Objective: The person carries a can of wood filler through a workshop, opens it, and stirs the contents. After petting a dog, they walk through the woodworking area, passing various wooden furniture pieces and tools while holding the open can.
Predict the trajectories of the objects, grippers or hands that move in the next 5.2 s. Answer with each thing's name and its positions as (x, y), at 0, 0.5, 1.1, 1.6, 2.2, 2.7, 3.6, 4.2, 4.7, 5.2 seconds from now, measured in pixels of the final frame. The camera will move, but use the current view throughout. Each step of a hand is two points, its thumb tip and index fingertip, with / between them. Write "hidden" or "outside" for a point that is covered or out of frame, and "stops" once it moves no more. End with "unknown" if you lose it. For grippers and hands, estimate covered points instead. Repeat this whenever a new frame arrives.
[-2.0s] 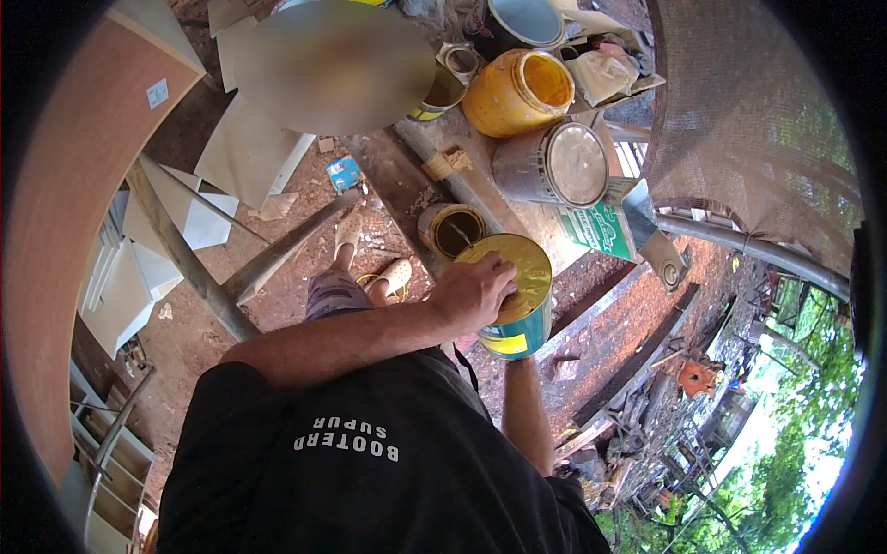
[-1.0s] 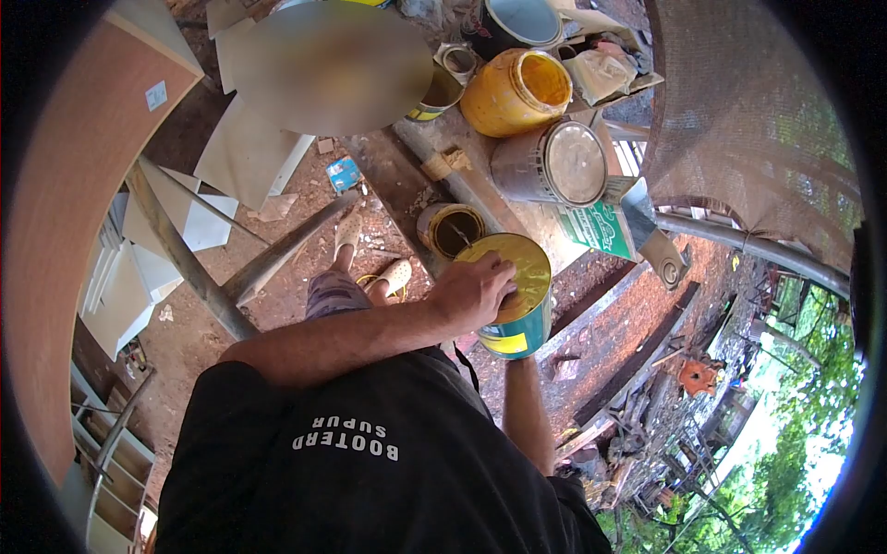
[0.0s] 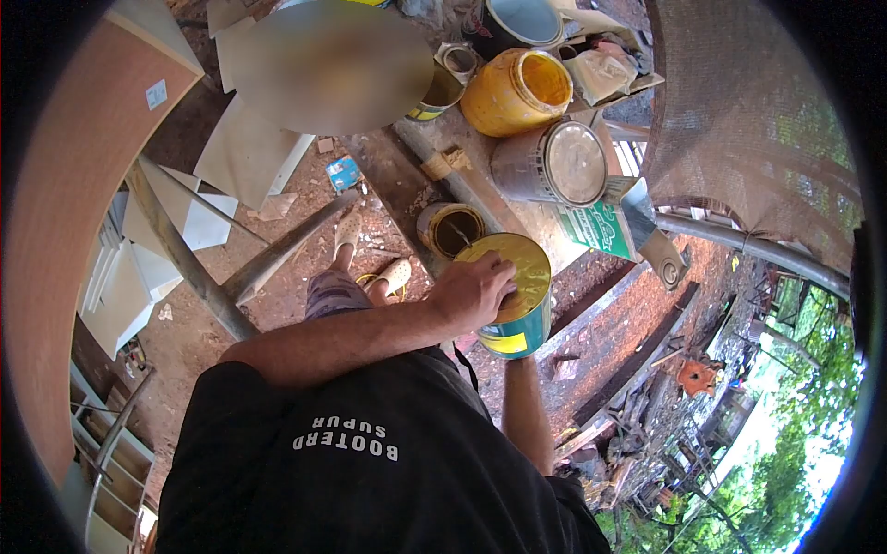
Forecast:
right hand: (539, 304)/(527, 282) (517, 303)/(522, 284) (529, 305)/(525, 282) (535, 303)/(525, 282) stops

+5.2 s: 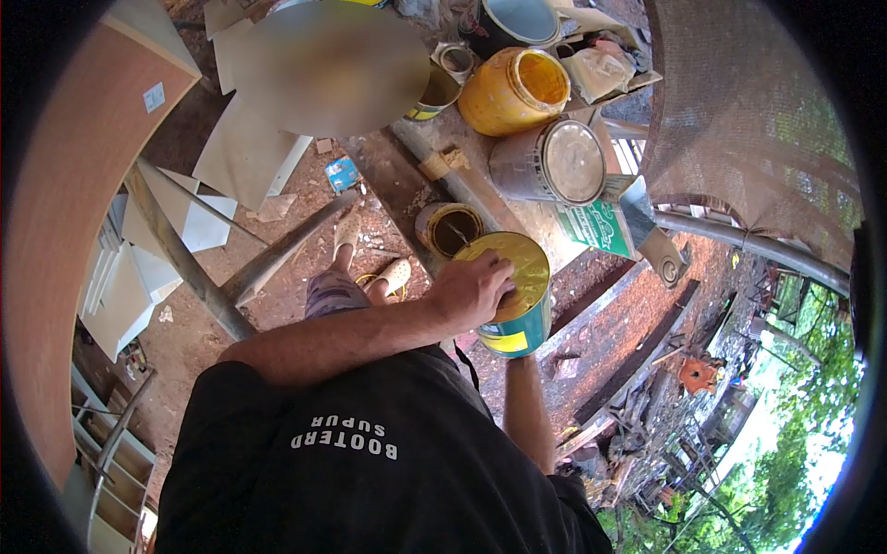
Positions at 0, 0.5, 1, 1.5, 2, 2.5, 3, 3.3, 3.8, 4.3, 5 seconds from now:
large green and yellow Boysen can with gold top and handle: (507, 294) (507, 294) (507, 293) (514, 292) (510, 325) (510, 315) (515, 318) (506, 312) stops
left hand: (508, 289)/(505, 274) (508, 289)/(504, 275) (509, 290)/(504, 276) (538, 308)/(533, 295) (538, 355)/(536, 342) (532, 339)/(526, 331) (534, 339)/(526, 333) (534, 330)/(526, 323) (549, 322)/(520, 313) (561, 277)/(534, 288) (531, 328)/(526, 313)
right hand: (535, 301)/(523, 280) (539, 301)/(525, 279) (539, 302)/(526, 280) (527, 297)/(513, 277) (527, 329)/(516, 316) (543, 337)/(514, 320) (546, 335)/(523, 317) (539, 320)/(518, 307) (545, 334)/(551, 323) (514, 322)/(529, 311) (560, 343)/(562, 334)

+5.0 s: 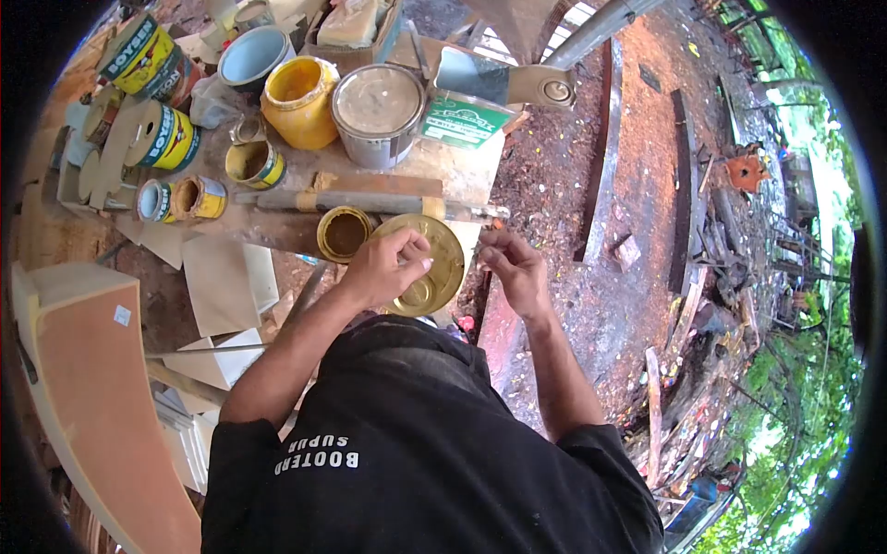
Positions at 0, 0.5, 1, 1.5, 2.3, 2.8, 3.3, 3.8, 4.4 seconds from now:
left hand: (428, 262)/(420, 252) (422, 264)/(421, 253) (420, 263)/(418, 251) (328, 253)/(339, 246) (315, 236)/(354, 213) (353, 240)/(351, 232) (357, 272)/(348, 271) (368, 265)/(357, 263) (364, 268)/(354, 267)
right hand: (486, 251)/(484, 241) (468, 268)/(471, 262) (461, 268)/(465, 263) (458, 268)/(463, 254) (351, 280)/(358, 266) (370, 233)/(371, 239) (439, 242)/(447, 217) (434, 249)/(448, 221) (433, 250)/(448, 219)

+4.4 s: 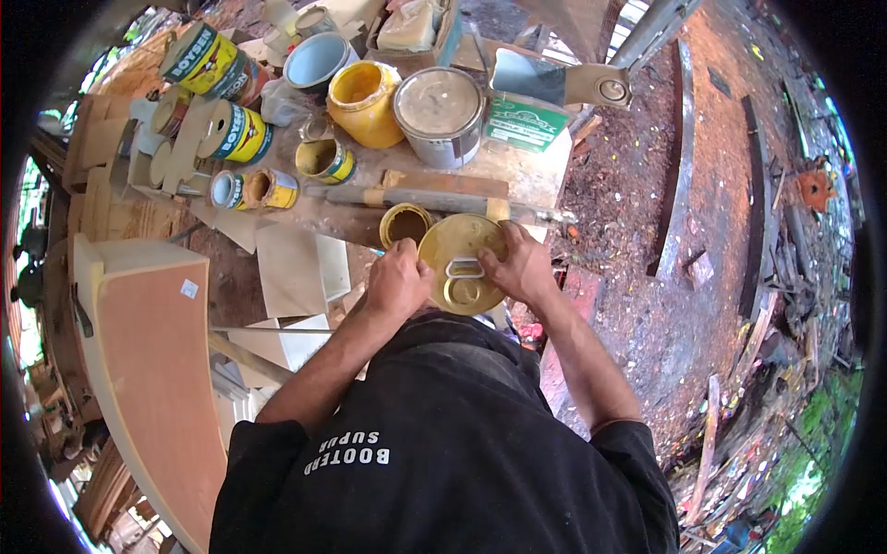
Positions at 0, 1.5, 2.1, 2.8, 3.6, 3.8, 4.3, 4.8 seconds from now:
large green and yellow Boysen can with gold top and handle: (464, 263) (458, 269) (300, 183) (216, 130) (251, 123) (248, 126) (264, 128) (252, 138)
left hand: (421, 263)/(411, 261) (372, 287)/(358, 266) (368, 273)/(344, 250) (309, 314)/(304, 320) (308, 308)/(305, 314) (303, 306)/(301, 310) (303, 304)/(301, 306) (283, 280)/(280, 282)
right hand: (488, 249)/(505, 220) (451, 266)/(460, 259) (281, 124)/(298, 116) (212, 97)/(216, 94) (239, 101)/(250, 94) (241, 104)/(245, 98) (261, 113)/(264, 110) (237, 130)/(241, 118)

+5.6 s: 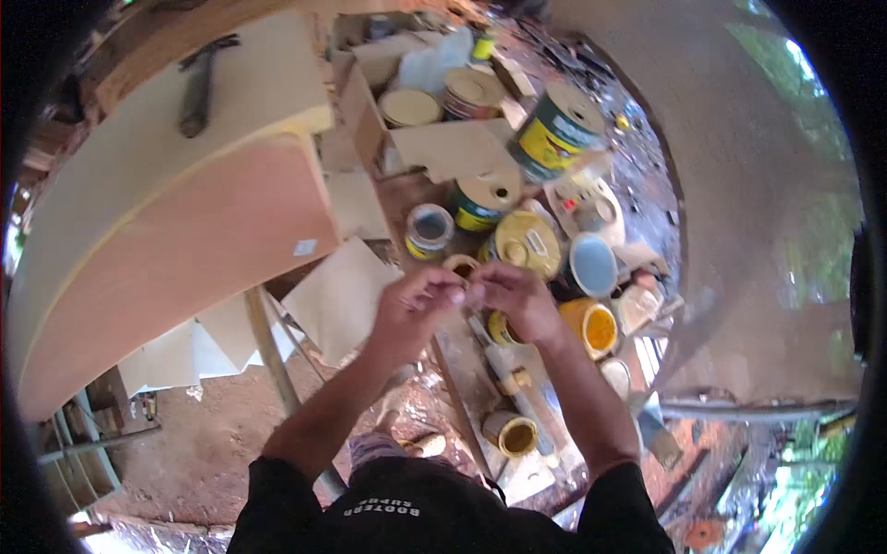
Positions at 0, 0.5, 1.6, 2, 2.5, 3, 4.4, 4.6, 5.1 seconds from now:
left hand: (457, 299)/(460, 284) (437, 333)/(437, 323) (452, 346)/(454, 342) (446, 356)/(451, 346) (448, 355)/(446, 347) (463, 368)/(459, 357) (409, 350)/(415, 348) (389, 373)/(392, 366) (393, 375)/(393, 372)
right hand: (475, 290)/(471, 291) (446, 339)/(447, 329) (470, 362)/(472, 351) (465, 366)/(467, 351) (463, 359)/(465, 350) (476, 353)/(471, 351) (525, 211)/(526, 208) (521, 213)/(525, 209) (517, 213)/(519, 204)

